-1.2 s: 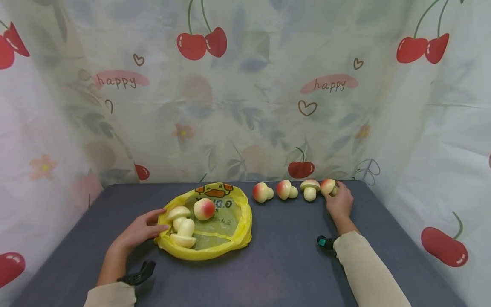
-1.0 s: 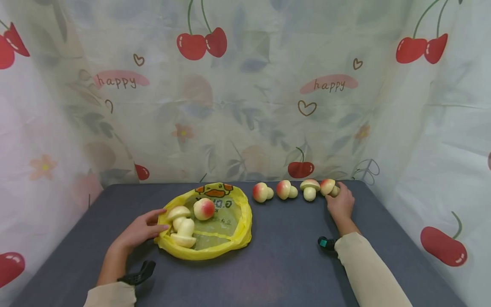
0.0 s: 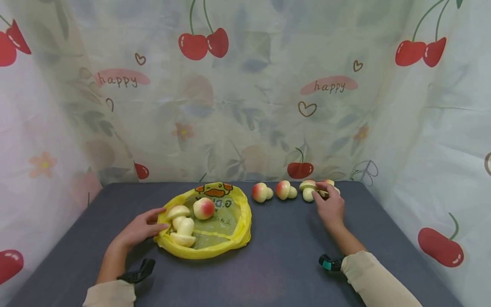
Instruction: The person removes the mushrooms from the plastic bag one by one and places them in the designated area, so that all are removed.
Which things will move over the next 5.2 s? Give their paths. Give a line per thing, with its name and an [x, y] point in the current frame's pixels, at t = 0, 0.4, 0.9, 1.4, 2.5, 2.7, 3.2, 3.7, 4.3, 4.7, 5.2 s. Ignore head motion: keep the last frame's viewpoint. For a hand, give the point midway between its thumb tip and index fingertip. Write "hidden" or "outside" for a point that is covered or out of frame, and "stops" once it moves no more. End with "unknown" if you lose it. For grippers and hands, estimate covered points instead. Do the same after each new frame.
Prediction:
red-tipped cream toy mushroom: [203, 208] [203, 208] [203, 208] [203, 208] [203, 208] [203, 210] [203, 220] [205, 222] [210, 212] [224, 202] [247, 197]
right hand: [312, 186] [287, 189] [258, 189] [233, 187] [202, 200] [201, 204] [202, 215] [205, 220] [212, 211] [226, 199] [249, 194]

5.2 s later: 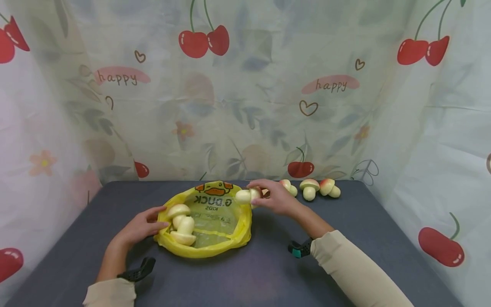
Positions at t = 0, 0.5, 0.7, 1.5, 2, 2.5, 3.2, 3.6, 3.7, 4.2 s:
red-tipped cream toy mushroom: [248, 197] [263, 203] [267, 204] stops
right hand: [249, 194] [263, 199] [266, 199] [268, 202] [266, 193] [242, 188] [211, 198] [199, 205] [196, 206] [183, 218]

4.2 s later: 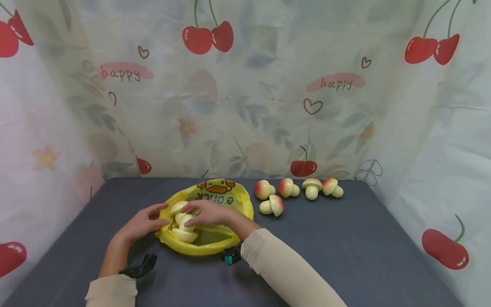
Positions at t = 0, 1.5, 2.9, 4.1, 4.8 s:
red-tipped cream toy mushroom: [185, 230] [208, 222] [273, 212] [298, 207] [297, 206]
right hand: [185, 215] [215, 215] [278, 210] [301, 208] [301, 206]

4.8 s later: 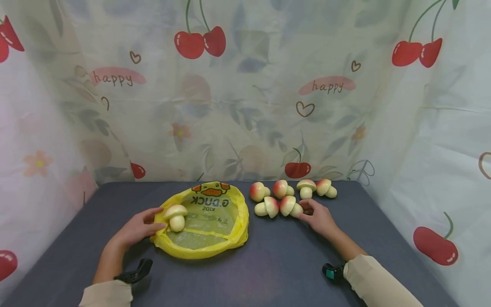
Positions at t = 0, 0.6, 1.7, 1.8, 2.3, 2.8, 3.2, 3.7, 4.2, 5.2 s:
red-tipped cream toy mushroom: [176, 217] [176, 217] [176, 217] [176, 217] [176, 217] [176, 217] [176, 217] [175, 218] [180, 225] [203, 218]
right hand: [295, 207] [304, 208] [253, 200] [248, 199] [222, 193] [204, 196] [196, 203] [179, 213] [180, 222] [203, 216]

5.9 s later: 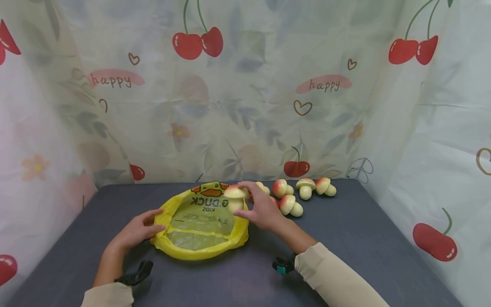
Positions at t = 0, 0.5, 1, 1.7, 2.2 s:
red-tipped cream toy mushroom: [236, 198] [270, 183] [295, 182] [317, 192] hidden
right hand: [236, 197] [269, 182] [293, 180] [314, 187] unknown

